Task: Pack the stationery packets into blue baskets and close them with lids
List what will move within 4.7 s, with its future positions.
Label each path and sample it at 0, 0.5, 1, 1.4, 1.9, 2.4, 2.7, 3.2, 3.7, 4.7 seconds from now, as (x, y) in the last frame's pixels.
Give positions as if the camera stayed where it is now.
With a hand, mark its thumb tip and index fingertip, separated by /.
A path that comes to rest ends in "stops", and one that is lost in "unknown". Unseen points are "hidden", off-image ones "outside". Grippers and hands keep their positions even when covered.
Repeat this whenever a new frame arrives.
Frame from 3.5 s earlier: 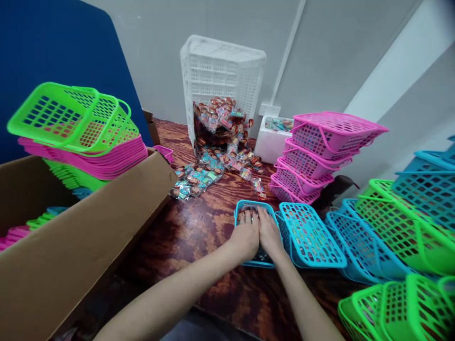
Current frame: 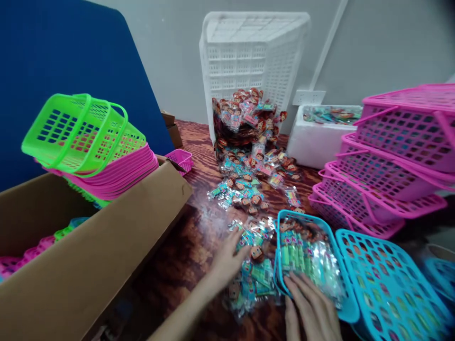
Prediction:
bunch of cartoon stationery packets: (249, 275) (231, 269) (201, 270) (208, 296) (209, 319) (215, 304) (185, 288) (182, 298) (192, 294) (195, 304)
red-haired doll stationery packet: hidden (247, 276) (247, 276) (247, 276) (247, 276) (247, 276) (235, 280) (240, 303) (194, 286) (196, 295)
teal doll stationery packet: hidden hidden hidden hidden (202, 322) (202, 322) (202, 322) (202, 322) (202, 322) (197, 303)
left hand: (246, 247)/(244, 231) (225, 245)/(226, 237) (204, 271)/(202, 256) (209, 295)/(203, 290) (214, 316)/(216, 293) (209, 329)/(208, 281) (185, 294)/(189, 282) (182, 307)/(186, 293) (197, 307)/(202, 291) (195, 318)/(201, 292)
right hand: (284, 308)/(282, 283) (242, 291)/(237, 268) (253, 304)/(251, 305) (233, 295)/(246, 269) (224, 313)/(227, 280) (256, 321)/(246, 298) (249, 296)/(242, 270) (255, 332)/(245, 302) (192, 328)/(193, 294) (209, 294)/(219, 282)

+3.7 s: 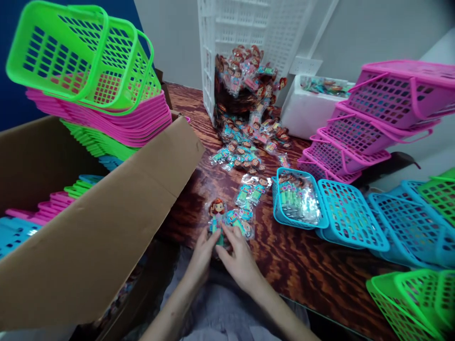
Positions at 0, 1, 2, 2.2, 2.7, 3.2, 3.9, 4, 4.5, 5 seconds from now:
bunch of cartoon stationery packets: (215, 225) (219, 231) (216, 231) (217, 232) (215, 242) (215, 243) (216, 241) (215, 242) (214, 242) (212, 247)
teal doll stationery packet: (245, 190) (245, 190) (245, 190) (245, 190) (245, 190) (236, 189) (241, 204) (241, 204) (226, 216) (224, 229)
left hand: (223, 231)/(221, 225) (223, 236)/(221, 225) (202, 232)/(218, 221) (204, 235)/(216, 233) (199, 244)/(216, 238) (199, 247)/(214, 238) (198, 248)/(214, 237) (198, 248)/(214, 237) (199, 247)/(216, 237) (194, 252)/(212, 238)
right hand: (220, 244)/(216, 225) (234, 219)/(238, 214) (250, 222)/(252, 205) (250, 225)/(244, 211) (242, 223)/(242, 219) (237, 199)/(230, 187) (237, 200)/(238, 199) (236, 201)/(238, 201) (233, 221)/(225, 214) (234, 242)/(227, 211)

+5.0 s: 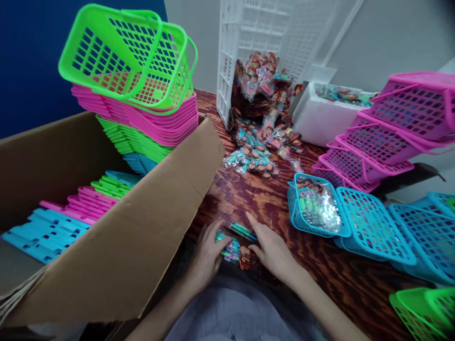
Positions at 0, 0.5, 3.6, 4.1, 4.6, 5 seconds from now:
bunch of cartoon stationery packets: (232, 249) (238, 248) hidden (243, 234) (241, 236) (246, 231)
teal doll stationery packet: hidden hidden hidden (262, 182) (236, 173) (245, 219)
right hand: (254, 246)/(248, 213) (263, 249)/(252, 225) unknown

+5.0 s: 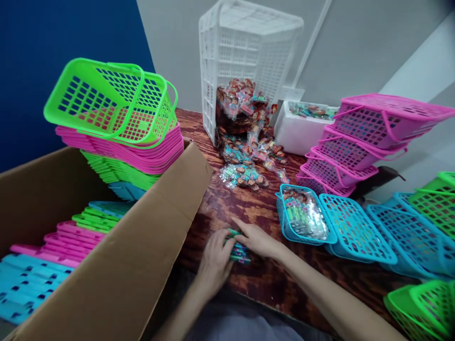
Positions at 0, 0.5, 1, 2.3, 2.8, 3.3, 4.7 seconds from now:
blue plastic basket: (306, 214) (306, 214) (308, 218) (300, 234) (300, 234) (303, 233) (303, 232)
bunch of cartoon stationery packets: (239, 249) (237, 248) (318, 207) (301, 229) (297, 230) stops
left hand: (225, 257)/(237, 240) (225, 254)/(239, 227) (284, 207)/(274, 196) (284, 219)/(283, 208) (275, 222)/(275, 209) (280, 219)/(285, 208) (295, 231)/(303, 215)
right hand: (238, 238)/(230, 217) (241, 262)/(232, 241) (327, 196)/(321, 191) (306, 213)/(320, 197) (311, 211)/(316, 197) (299, 217)/(296, 200) (307, 226)/(301, 206)

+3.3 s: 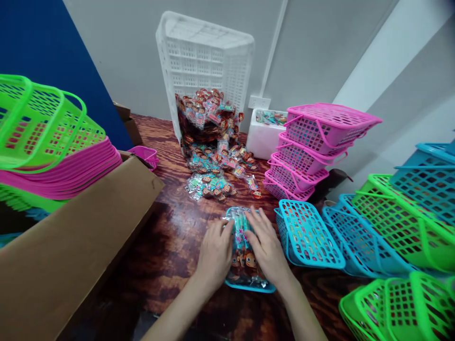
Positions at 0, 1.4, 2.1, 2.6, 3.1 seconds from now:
left hand: (228, 236)/(234, 223) (248, 246)/(255, 227) (240, 246)/(241, 243) (239, 240)/(239, 236) (225, 237)/(230, 231)
right hand: (246, 232)/(246, 213) (259, 239)/(255, 218) (257, 244)/(253, 223) (252, 242)/(248, 230) (249, 242)/(248, 227)

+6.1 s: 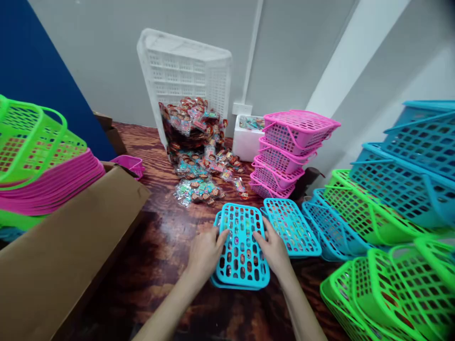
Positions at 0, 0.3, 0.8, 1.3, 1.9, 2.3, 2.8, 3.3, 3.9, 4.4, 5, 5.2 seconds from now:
blue perforated lid: (242, 243) (238, 249) (237, 248) (234, 248) (236, 241) (238, 246) (238, 252) (238, 251) (240, 259) stops
left hand: (223, 232)/(219, 243) (216, 235)/(217, 222) (214, 233)/(220, 222) (215, 227)/(219, 224) (213, 218)/(219, 211) (217, 212)/(222, 210) (217, 214)/(224, 209) (232, 223)/(235, 221) (255, 267)/(253, 238) (256, 265)/(252, 237) (228, 235)/(233, 222) (219, 232)/(224, 216)
right hand: (256, 231)/(260, 216) (252, 234)/(253, 224) (252, 226)/(258, 211) (251, 229)/(249, 215) (249, 218)/(247, 217) (253, 215)/(246, 211) (254, 219)/(249, 214) (246, 223)/(246, 212) (258, 232)/(255, 219) (256, 228)/(251, 221) (253, 222)/(248, 222) (253, 222)/(248, 223)

